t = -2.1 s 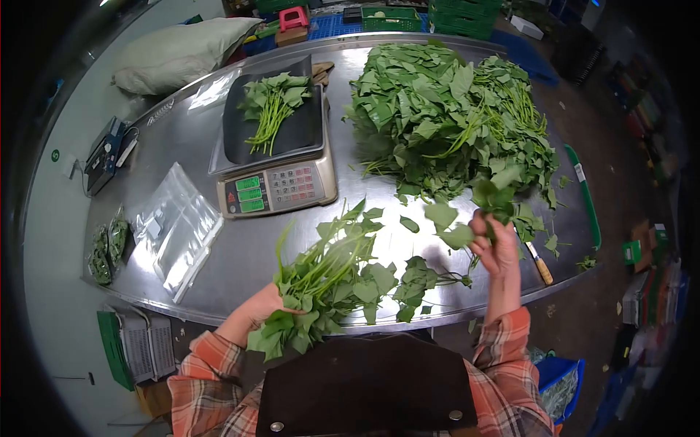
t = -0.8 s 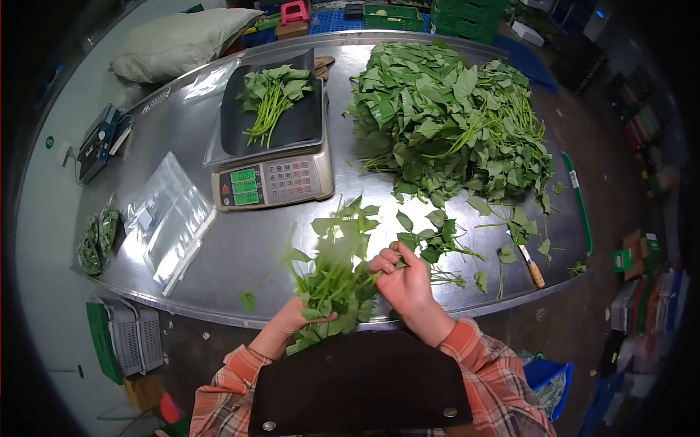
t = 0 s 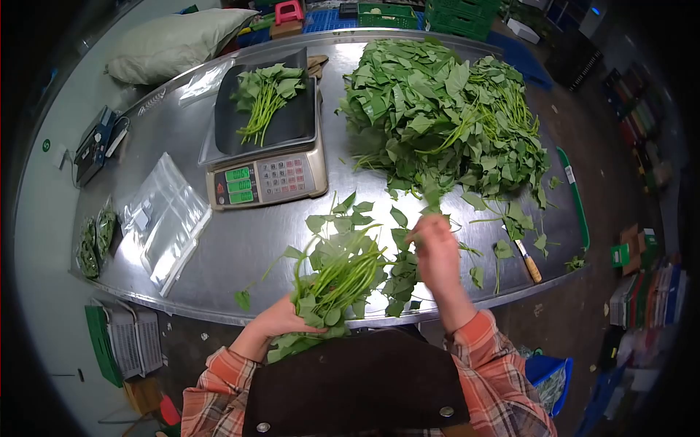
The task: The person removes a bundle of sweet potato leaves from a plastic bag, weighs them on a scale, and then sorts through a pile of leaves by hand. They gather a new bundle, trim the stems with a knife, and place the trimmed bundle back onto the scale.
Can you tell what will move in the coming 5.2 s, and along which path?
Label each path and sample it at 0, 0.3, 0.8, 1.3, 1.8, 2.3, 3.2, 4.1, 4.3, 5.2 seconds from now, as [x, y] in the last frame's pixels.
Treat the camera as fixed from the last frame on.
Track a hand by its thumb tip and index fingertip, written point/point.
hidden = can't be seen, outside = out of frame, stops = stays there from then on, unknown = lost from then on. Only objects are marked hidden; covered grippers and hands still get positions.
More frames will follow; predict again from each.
bunch of sweet potato leaves: [330, 293] [317, 300] [306, 317] [357, 227] [337, 264] [269, 248] [262, 282] [279, 258] [287, 260] [270, 248]
left hand: [326, 331]/[330, 291] [308, 330]/[318, 298] [297, 329]/[317, 315] [251, 158]/[259, 153] [352, 286]/[363, 286] [277, 254]/[284, 254] [282, 311]/[286, 304] [305, 276]/[308, 274] [307, 280]/[314, 279] [291, 281]/[297, 278]
right hand: [420, 227]/[417, 228] [398, 265]/[388, 218] [390, 254]/[398, 206] [367, 275]/[368, 277] [349, 319]/[342, 315] [340, 304]/[346, 297] [280, 301]/[284, 296] [330, 281]/[330, 279] [333, 287]/[332, 283] [308, 265]/[308, 264]

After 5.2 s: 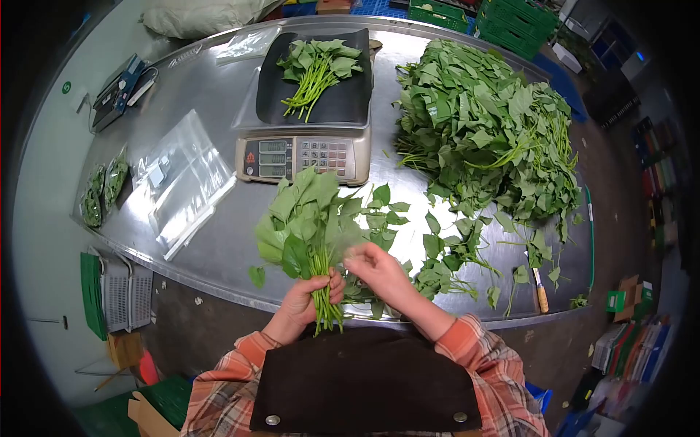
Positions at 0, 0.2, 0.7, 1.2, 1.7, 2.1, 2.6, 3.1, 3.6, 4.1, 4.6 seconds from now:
bunch of sweet potato leaves: [308, 238] [308, 238] [285, 234] [214, 38] [320, 65] stops
bunch of sweet potato leaves: hidden hidden hidden hidden hidden hidden [561, 114] [558, 112] [556, 106] [569, 121] [572, 132]
left hand: [326, 277]/[331, 274] [320, 276]/[328, 277] [313, 256]/[325, 252] [251, 68]/[255, 76] [305, 84]/[287, 67] [379, 212]/[380, 199] [418, 228]/[415, 233] [418, 228]/[418, 229] [413, 230]/[411, 230] [424, 230]/[423, 229] [520, 204]/[525, 216]
right hand: [346, 262]/[345, 261] [342, 262]/[342, 259] [344, 264]/[342, 260] [375, 296]/[371, 283] [433, 262]/[434, 253] [565, 160]/[577, 155] [559, 142]/[567, 132] [555, 132]/[560, 128] [560, 131]/[566, 126] [567, 139]/[564, 141] [567, 180]/[554, 173]

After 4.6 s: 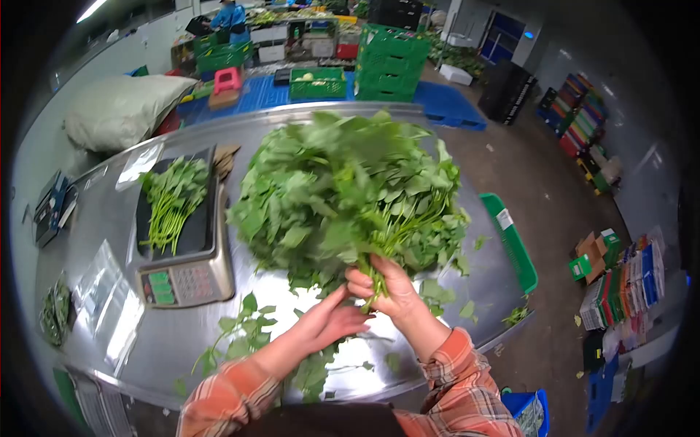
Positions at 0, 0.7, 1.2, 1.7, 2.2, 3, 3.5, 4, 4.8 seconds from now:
bunch of sweet potato leaves: [355, 202] [399, 293] [325, 401] [255, 397] [224, 407] [205, 402] [222, 379] [237, 355] [224, 369]
knife with wooden handle: [448, 329] [448, 329] [455, 337] [360, 358] [323, 346] [246, 357] [288, 371] stops
left hand: [343, 289]/[364, 294] [391, 376]/[443, 350] [324, 413]/[323, 389] [270, 392]/[284, 381] [244, 412]/[251, 389] [212, 387]/[238, 393] [232, 362]/[236, 338] [261, 396]/[241, 351] [230, 389]/[212, 348]
right hand: [376, 252]/[360, 250] [396, 359]/[389, 362] [445, 327]/[444, 328] [356, 366]/[357, 354] [327, 350]/[325, 341] [267, 350]/[264, 347] [251, 392]/[248, 335] [239, 373]/[241, 349] [246, 361]/[249, 341]

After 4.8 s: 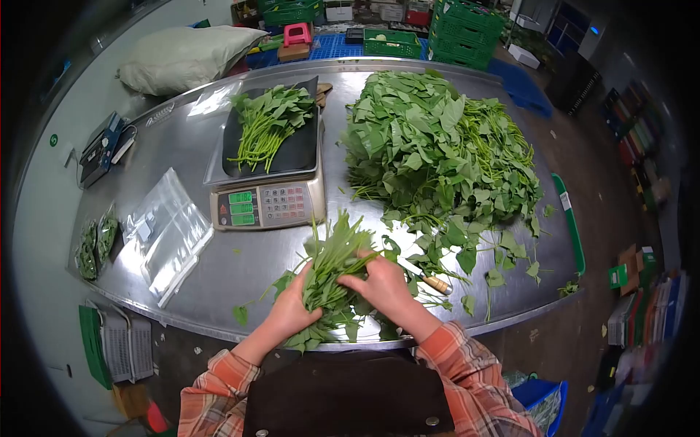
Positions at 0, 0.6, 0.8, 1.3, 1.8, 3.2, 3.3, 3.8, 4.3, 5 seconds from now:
bunch of sweet potato leaves: [328, 282] [313, 316] [323, 313] [303, 316] [302, 317] [320, 322] [319, 318] [321, 318] [322, 320] [326, 325]
left hand: [320, 310]/[309, 264] [301, 354]/[310, 327] [304, 358]/[315, 331] [294, 356]/[310, 328] [288, 358]/[305, 328] [293, 351]/[303, 322] [296, 351]/[304, 320] [317, 350]/[312, 308] [317, 339]/[312, 306] [313, 349]/[317, 308]
right hand: [350, 277]/[357, 256] [411, 287]/[412, 280] [345, 318]/[348, 297] [384, 286]/[388, 275] [418, 244]/[414, 245] [436, 251]/[432, 259] [406, 276]/[405, 279] [410, 258]/[407, 254] [359, 318]/[362, 305] [430, 284]/[434, 283]

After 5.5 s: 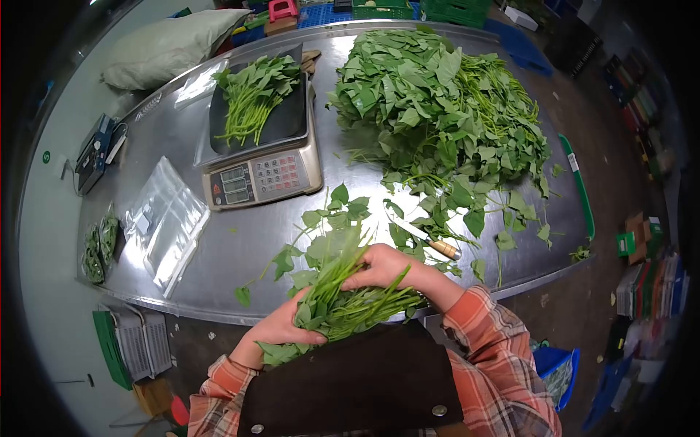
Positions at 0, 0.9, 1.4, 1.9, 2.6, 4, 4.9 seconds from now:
bunch of sweet potato leaves: [334, 306] [340, 303] [338, 306] [334, 307] [338, 314] [328, 303] [318, 299]
left hand: [325, 341]/[328, 287] [323, 343]/[320, 281] [317, 340]/[320, 283] [320, 337]/[329, 285] [318, 342]/[332, 295] [308, 338]/[314, 297] [296, 331]/[303, 303]
right hand: [349, 289]/[344, 278] [408, 243]/[412, 231] [406, 225]/[398, 228] [360, 271]/[362, 267] [348, 273]/[333, 263] [418, 226]/[417, 226] [364, 263]/[363, 244]

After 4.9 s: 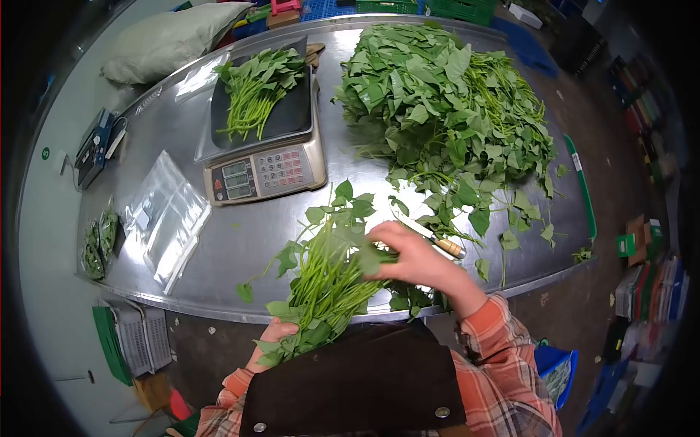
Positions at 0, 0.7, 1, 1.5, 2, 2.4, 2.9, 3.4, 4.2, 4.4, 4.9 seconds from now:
bunch of sweet potato leaves: [323, 297] [328, 305] hidden hidden hidden hidden hidden [308, 299] [329, 337] [321, 332] [325, 324]
right hand: [371, 263]/[370, 243] [364, 275]/[344, 275] [363, 255]/[363, 254] [355, 284]/[347, 280] [402, 259]/[410, 236] [342, 284]/[336, 282] [412, 232]/[405, 235] [376, 286]/[372, 276] [388, 226]/[364, 218] [353, 286]/[345, 308] [387, 333]/[373, 326]

